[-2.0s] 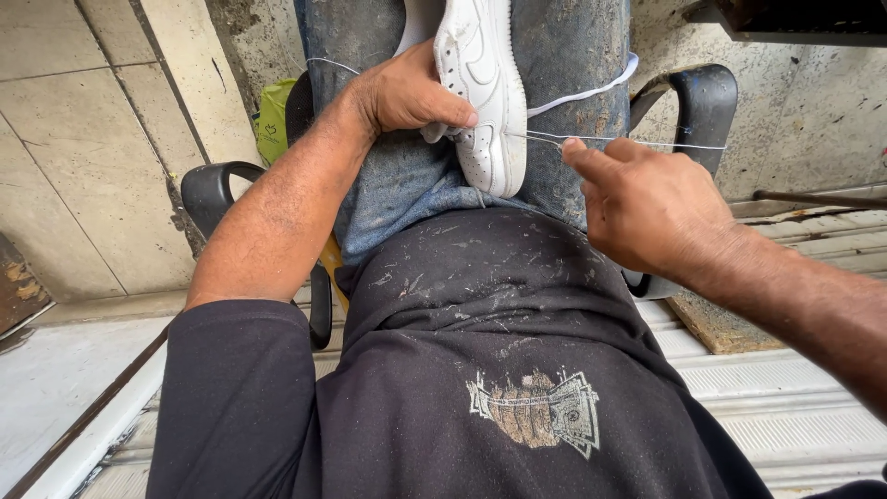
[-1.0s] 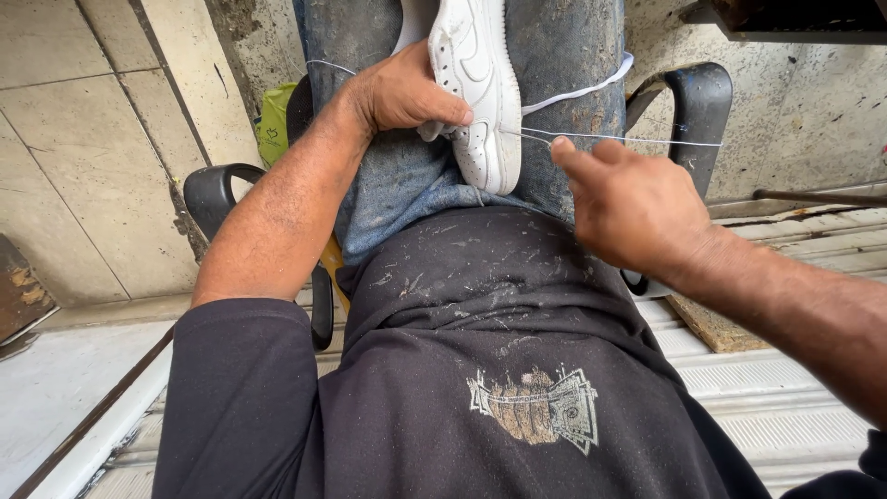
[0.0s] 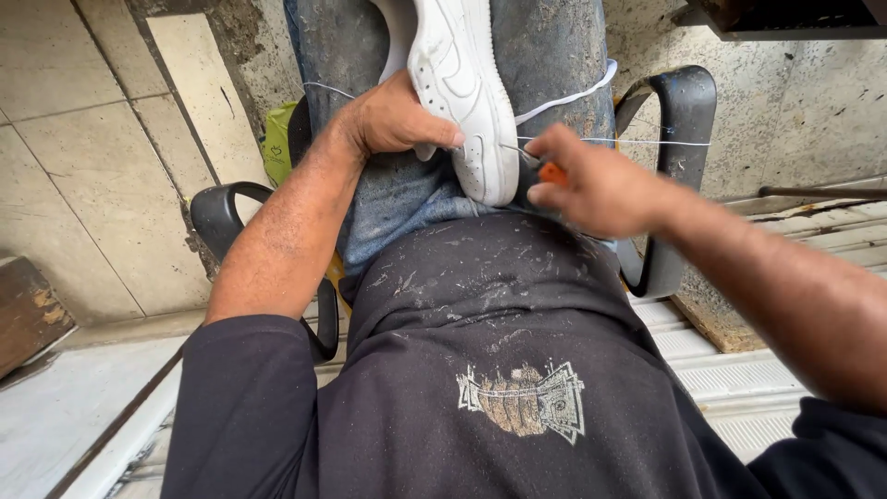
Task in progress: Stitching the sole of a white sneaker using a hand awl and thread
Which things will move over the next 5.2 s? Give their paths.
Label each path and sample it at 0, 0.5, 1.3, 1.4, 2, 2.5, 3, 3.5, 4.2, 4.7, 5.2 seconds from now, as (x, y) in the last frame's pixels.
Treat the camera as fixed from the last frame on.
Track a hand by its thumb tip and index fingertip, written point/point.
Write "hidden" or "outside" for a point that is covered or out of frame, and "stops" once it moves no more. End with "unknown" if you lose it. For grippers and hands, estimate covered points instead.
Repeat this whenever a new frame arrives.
white sneaker: (464, 91) (452, 78) (483, 72) (482, 75) (482, 80) (481, 80) (470, 71) (467, 63) (469, 86) (474, 79) (487, 88)
orange-handled awl: (552, 171) (601, 123) (642, 120) (637, 113) (635, 112) (636, 110) (634, 127) (606, 149) (847, 150) (687, 193) (689, 271)
white stitching thread: (610, 140) (559, 70) (363, 134) (340, 122) (391, 58) (416, 80) (336, 61) (334, 53) (610, 128) (593, 128) (584, 147)
left hand: (460, 142)/(466, 124) (458, 133)/(480, 106) (484, 195)/(502, 168) (478, 161)/(479, 153) (323, 47)/(321, 64) (429, 94)/(416, 82) (514, 142)/(499, 133) (509, 122)/(479, 118) (493, 98)/(493, 113) (495, 104)/(493, 104) (499, 104)/(486, 101)
right hand: (538, 182)/(529, 149) (577, 91)/(582, 26) (558, 85)/(573, 93) (557, 88)/(572, 96) (554, 100)/(575, 107) (549, 107)/(565, 112) (553, 102)/(563, 127) (540, 118)/(556, 128) (662, 156)/(725, 123) (648, 135)/(657, 124) (649, 221)/(648, 204)

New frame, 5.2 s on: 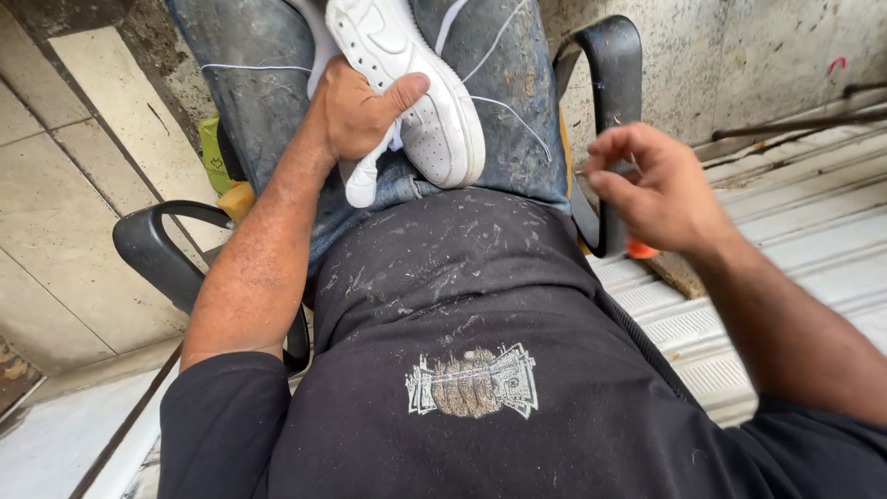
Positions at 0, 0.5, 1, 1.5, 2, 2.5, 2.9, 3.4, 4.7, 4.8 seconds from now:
white sneaker: (399, 67) (396, 66) (387, 60) (382, 62) (377, 60) (377, 60) (371, 49) (379, 56) (389, 69) (388, 71)
orange-handled awl: (635, 229) (588, 181) (644, 153) (587, 130) (588, 138) (557, 121) (536, 109) (528, 101) (564, 169) (566, 170)
white stitching thread: (516, 116) (521, 95) (517, 119) (492, 73) (245, 103) (564, 60) (304, 108) (270, 106) (533, 86) (533, 86)
left hand: (420, 82)/(409, 81) (414, 82)/(402, 80) (417, 84)/(399, 97) (416, 88)/(391, 102) (94, 102)/(86, 89) (357, 150)/(324, 152) (181, 78)/(183, 120) (44, 58)/(68, 93) (408, 135)/(418, 102) (407, 135)/(419, 101)
right hand: (590, 184)/(587, 167) (580, 130)/(585, 127) (579, 184)/(575, 142) (644, 78)/outside (543, 114)/(542, 98) unknown

